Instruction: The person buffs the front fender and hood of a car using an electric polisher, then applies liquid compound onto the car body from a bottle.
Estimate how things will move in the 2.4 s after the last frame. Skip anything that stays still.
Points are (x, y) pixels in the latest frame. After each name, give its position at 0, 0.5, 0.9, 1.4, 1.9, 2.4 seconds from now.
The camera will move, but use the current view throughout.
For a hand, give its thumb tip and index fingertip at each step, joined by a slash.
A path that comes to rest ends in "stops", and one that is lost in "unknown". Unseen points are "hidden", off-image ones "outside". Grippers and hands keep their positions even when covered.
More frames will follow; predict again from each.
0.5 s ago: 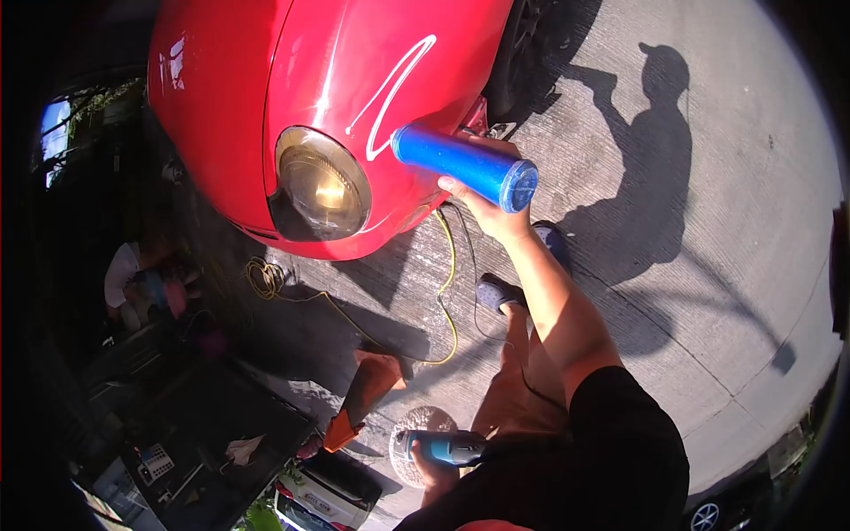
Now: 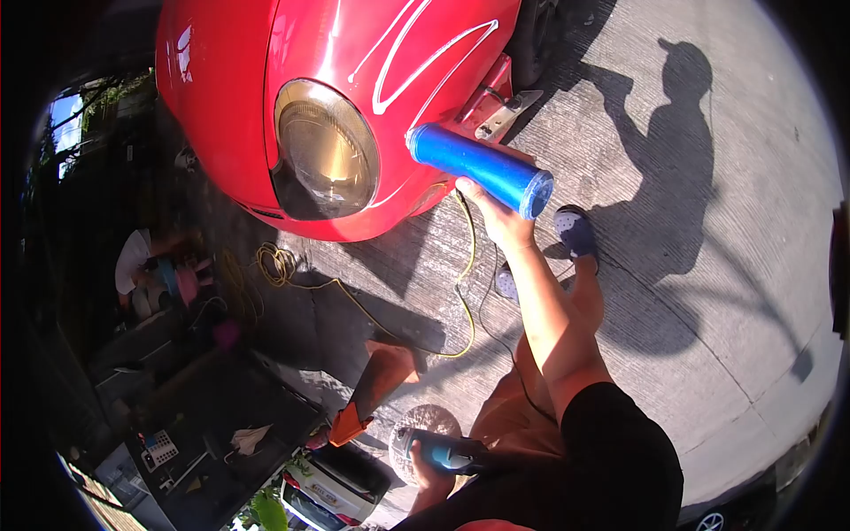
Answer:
blue compound bottle: (481, 169) (594, 221) (436, 280) (273, 290) (238, 253) (196, 245)
teal electric polisher with round pad: (436, 450) (431, 463) (361, 476) (331, 429) (310, 387) (267, 369)
left hand: (411, 444)/(430, 432) (392, 465)/(413, 450) (344, 437)/(361, 423) (272, 372)/(291, 369) (296, 371)/(309, 379) (261, 359)/(275, 367)
right hand: (458, 184)/(490, 149) (625, 213)/(595, 205) (421, 264)/(429, 275) (272, 303)/(285, 283) (235, 259)/(235, 232) (197, 248)/(192, 233)

